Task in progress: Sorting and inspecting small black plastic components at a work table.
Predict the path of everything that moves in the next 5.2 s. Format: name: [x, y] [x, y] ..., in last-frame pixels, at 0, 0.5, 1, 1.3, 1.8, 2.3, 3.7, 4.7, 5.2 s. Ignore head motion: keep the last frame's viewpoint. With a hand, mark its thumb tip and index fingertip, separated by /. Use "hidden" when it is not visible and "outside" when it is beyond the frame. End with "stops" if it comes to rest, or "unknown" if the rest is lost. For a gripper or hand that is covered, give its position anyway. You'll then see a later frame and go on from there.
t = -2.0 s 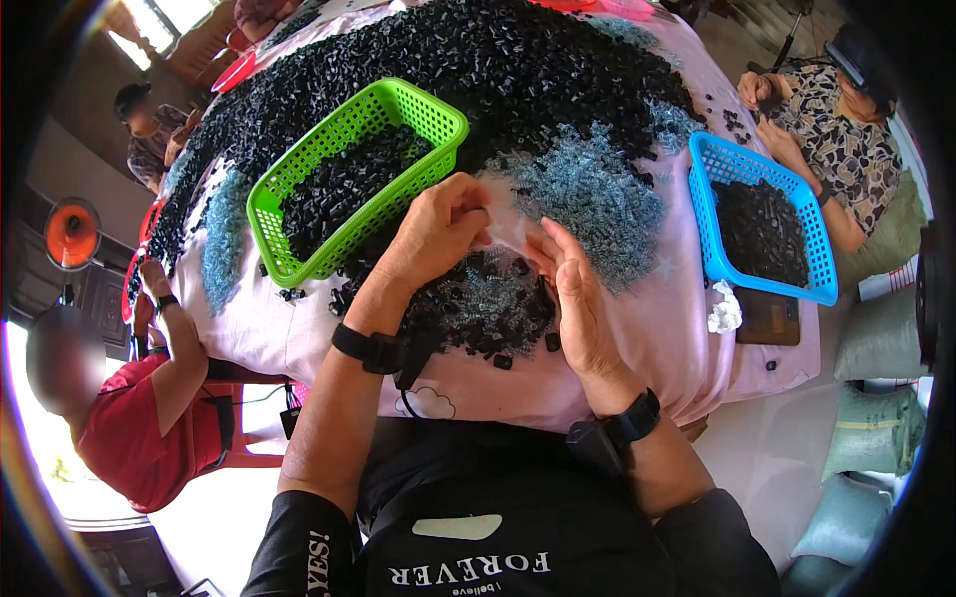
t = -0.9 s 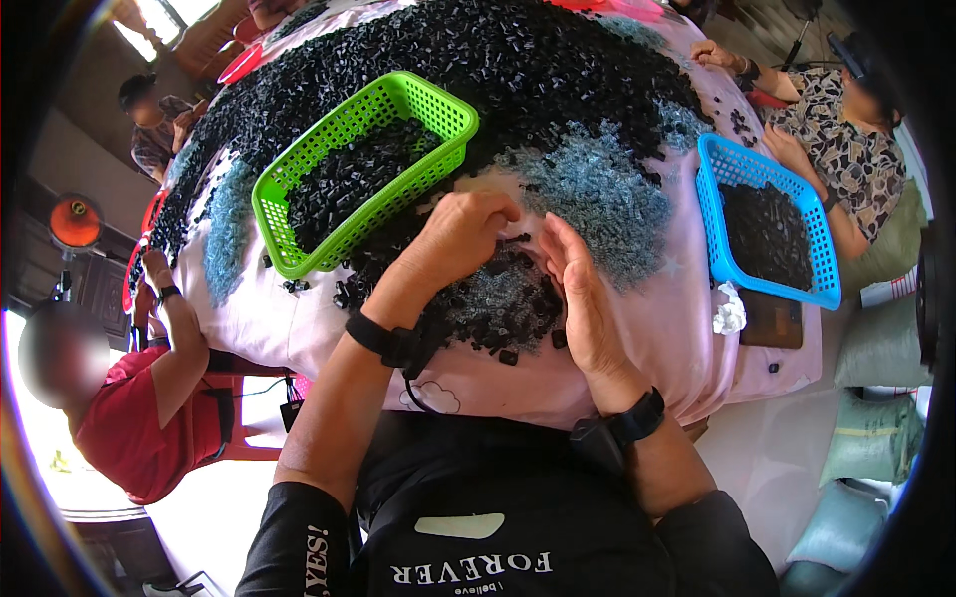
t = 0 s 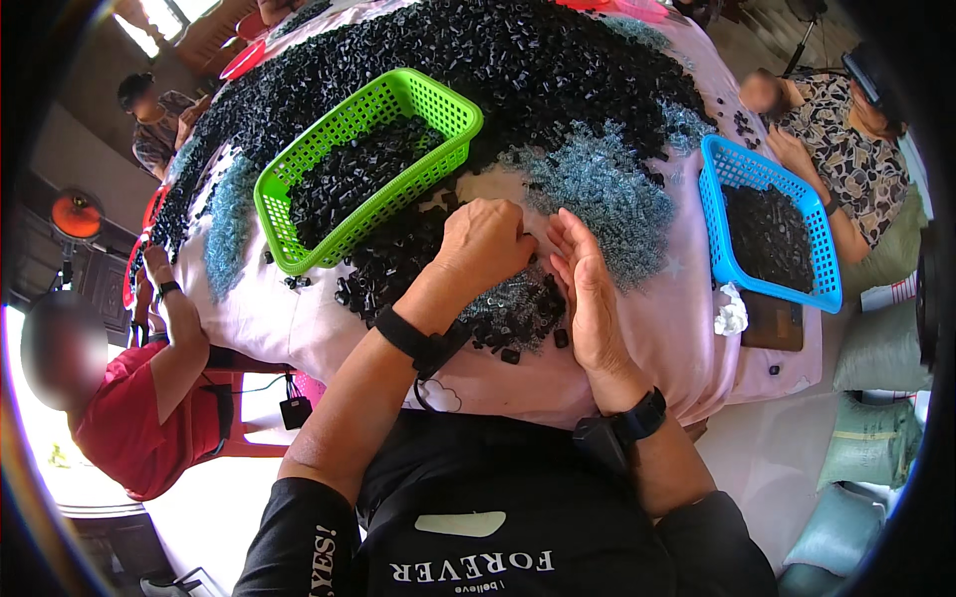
left hand: [524, 239]/[510, 238] [495, 214]/[498, 211] [478, 218]/[483, 214] [481, 230]/[480, 223] [487, 236]/[478, 227] [486, 245]/[484, 235] [478, 255]/[479, 241] [501, 241]/[513, 237] [443, 223]/[449, 213]
right hand: [594, 255]/[564, 212] [589, 253]/[564, 213] [567, 259]/[552, 218] [573, 259]/[555, 217] unknown

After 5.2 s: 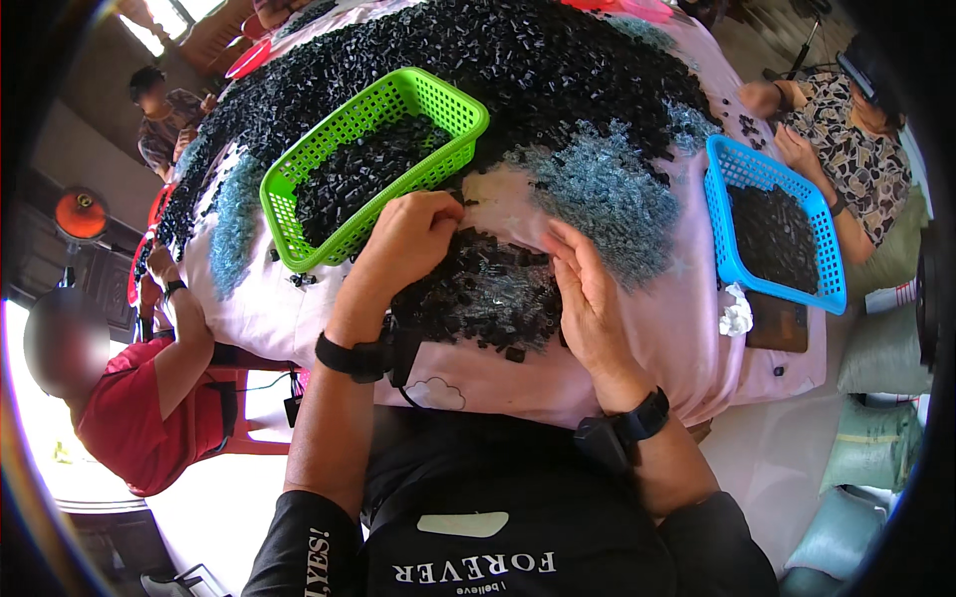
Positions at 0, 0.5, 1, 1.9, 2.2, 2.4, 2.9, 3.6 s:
left hand: [452, 221]/[458, 212] [439, 226]/[450, 212] [442, 209]/[458, 198] [439, 234]/[465, 234] [443, 234]/[463, 230] [448, 238]/[457, 233] [472, 262]/[488, 249] [520, 276]/[520, 255]
right hand: [558, 263]/[555, 223] [569, 257]/[564, 224] [565, 258]/[560, 224] [559, 260]/[553, 226] [558, 259]/[554, 226] [558, 259]/[553, 226] [558, 261]/[550, 228] [532, 279]/[532, 259]

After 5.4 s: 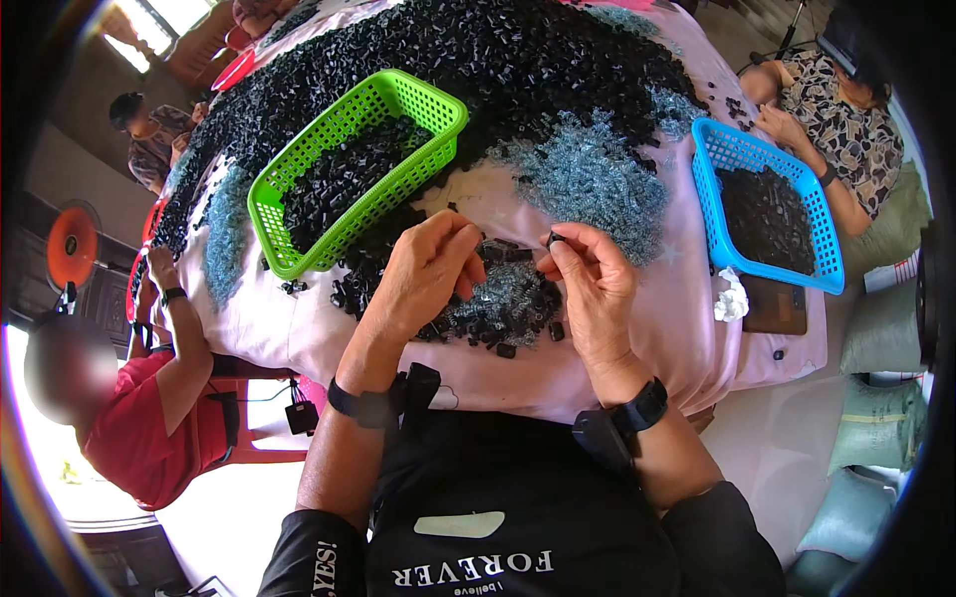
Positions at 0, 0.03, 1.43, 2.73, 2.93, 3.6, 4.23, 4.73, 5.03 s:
small black plastic component: [554, 237] [555, 237] [564, 233] [565, 236] [555, 242] [544, 250] [545, 256] [545, 255] [541, 247]
left hand: [473, 232]/[477, 246] [473, 232]/[478, 246] [454, 232]/[463, 225] [491, 274]/[498, 264] [492, 257]/[494, 249] [503, 255]/[509, 240] [513, 261]/[513, 253] [492, 251]/[489, 246] [491, 253]/[490, 245]
right hand: [554, 244]/[552, 227] [554, 243]/[553, 227] [558, 241]/[562, 219] [554, 241]/[554, 223] [543, 251]/[543, 233] [531, 253]/[535, 241] [528, 261]/[535, 245] [527, 263]/[535, 242] [532, 257]/[534, 234]

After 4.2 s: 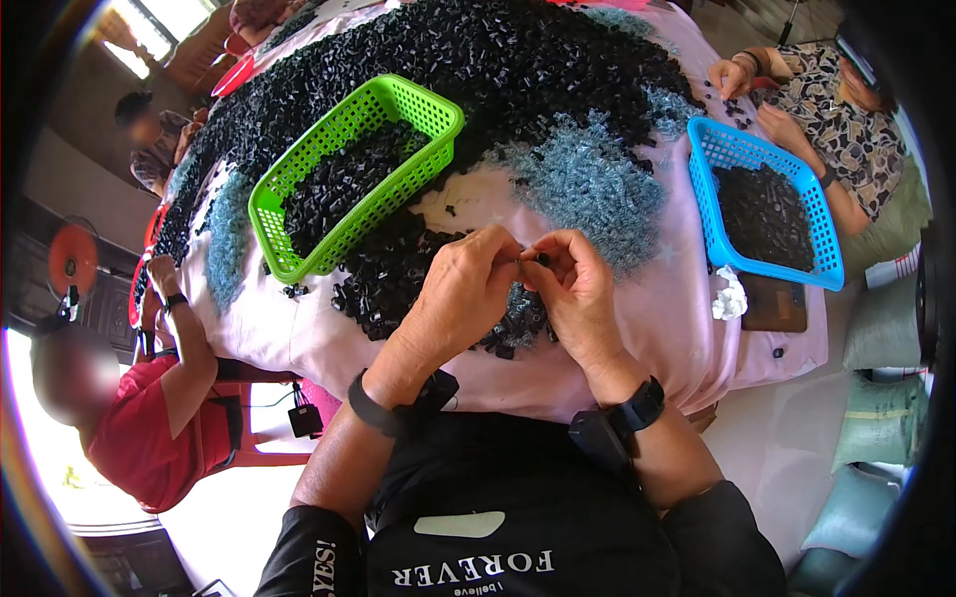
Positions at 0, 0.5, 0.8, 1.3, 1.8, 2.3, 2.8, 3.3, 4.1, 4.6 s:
left hand: [509, 263]/[510, 256] [490, 254]/[487, 248] [488, 256]/[487, 248] [502, 251]/[504, 237] [509, 246]/[518, 235] [515, 244]/[520, 236] [519, 243]/[525, 238] [494, 243]/[518, 220] [524, 279]/[572, 206] [520, 257]/[532, 235]

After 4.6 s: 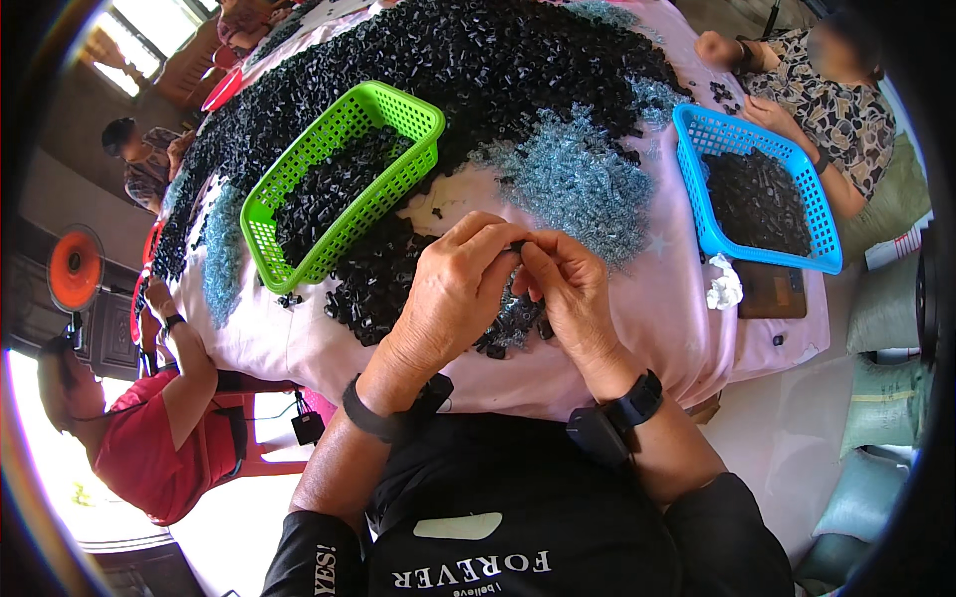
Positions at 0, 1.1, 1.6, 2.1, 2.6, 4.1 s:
small black plastic component: [517, 246] hidden [516, 254] [522, 259] [528, 265] hidden
left hand: [507, 256]/[518, 233] [504, 268]/[532, 227] [508, 272]/[519, 224] [515, 280]/[522, 236] [521, 269]/[518, 236] [511, 508]/[532, 479]
right hand: [522, 251]/[512, 247] [521, 250]/[507, 252] [523, 245]/[504, 251] [520, 251]/[509, 264] [566, 227]/[541, 236] [541, 227]/[537, 214]

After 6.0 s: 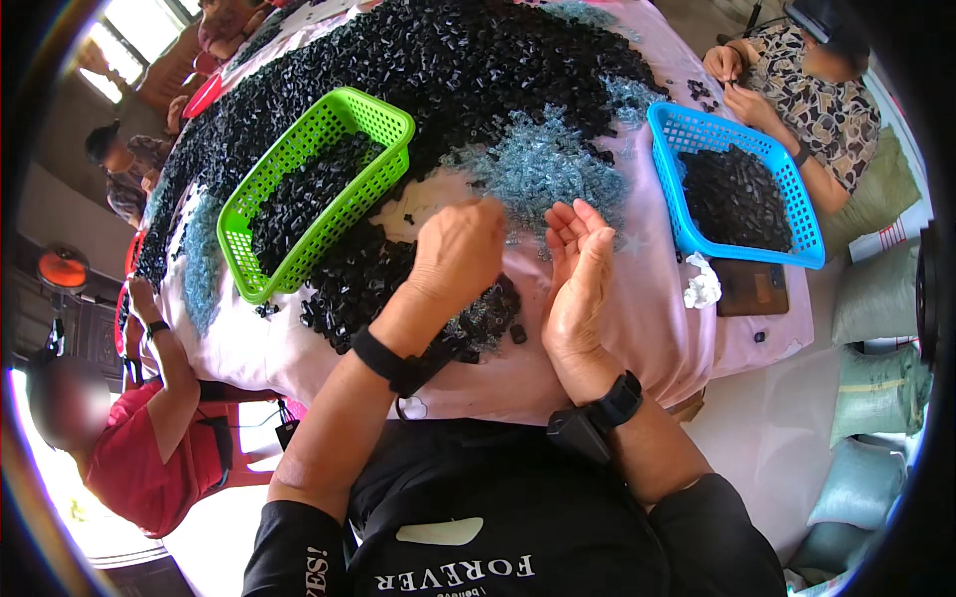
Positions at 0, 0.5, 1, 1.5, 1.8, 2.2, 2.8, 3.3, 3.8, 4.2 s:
small black plastic component: hidden [475, 260] [485, 264] [507, 238] [547, 224] [559, 219] [554, 225] [554, 229] [547, 237] [555, 235]
left hand: [496, 230]/[496, 228] [467, 264]/[468, 254] [469, 263]/[485, 250] [493, 233]/[501, 216] [493, 222]/[501, 212] [505, 244]/[512, 239] [519, 242]/[516, 238] [502, 233]/[499, 231] [515, 241]/[514, 231] [509, 234]/[513, 223]
right hand: [613, 229]/[576, 199] [565, 222]/[546, 207] [529, 235]/[516, 226] [507, 246]/[503, 229] [536, 232]/[532, 214] [560, 225]/[554, 202] [550, 229]/[552, 213] [543, 230]/[547, 215] [526, 236]/[542, 229] [534, 228]/[535, 219]

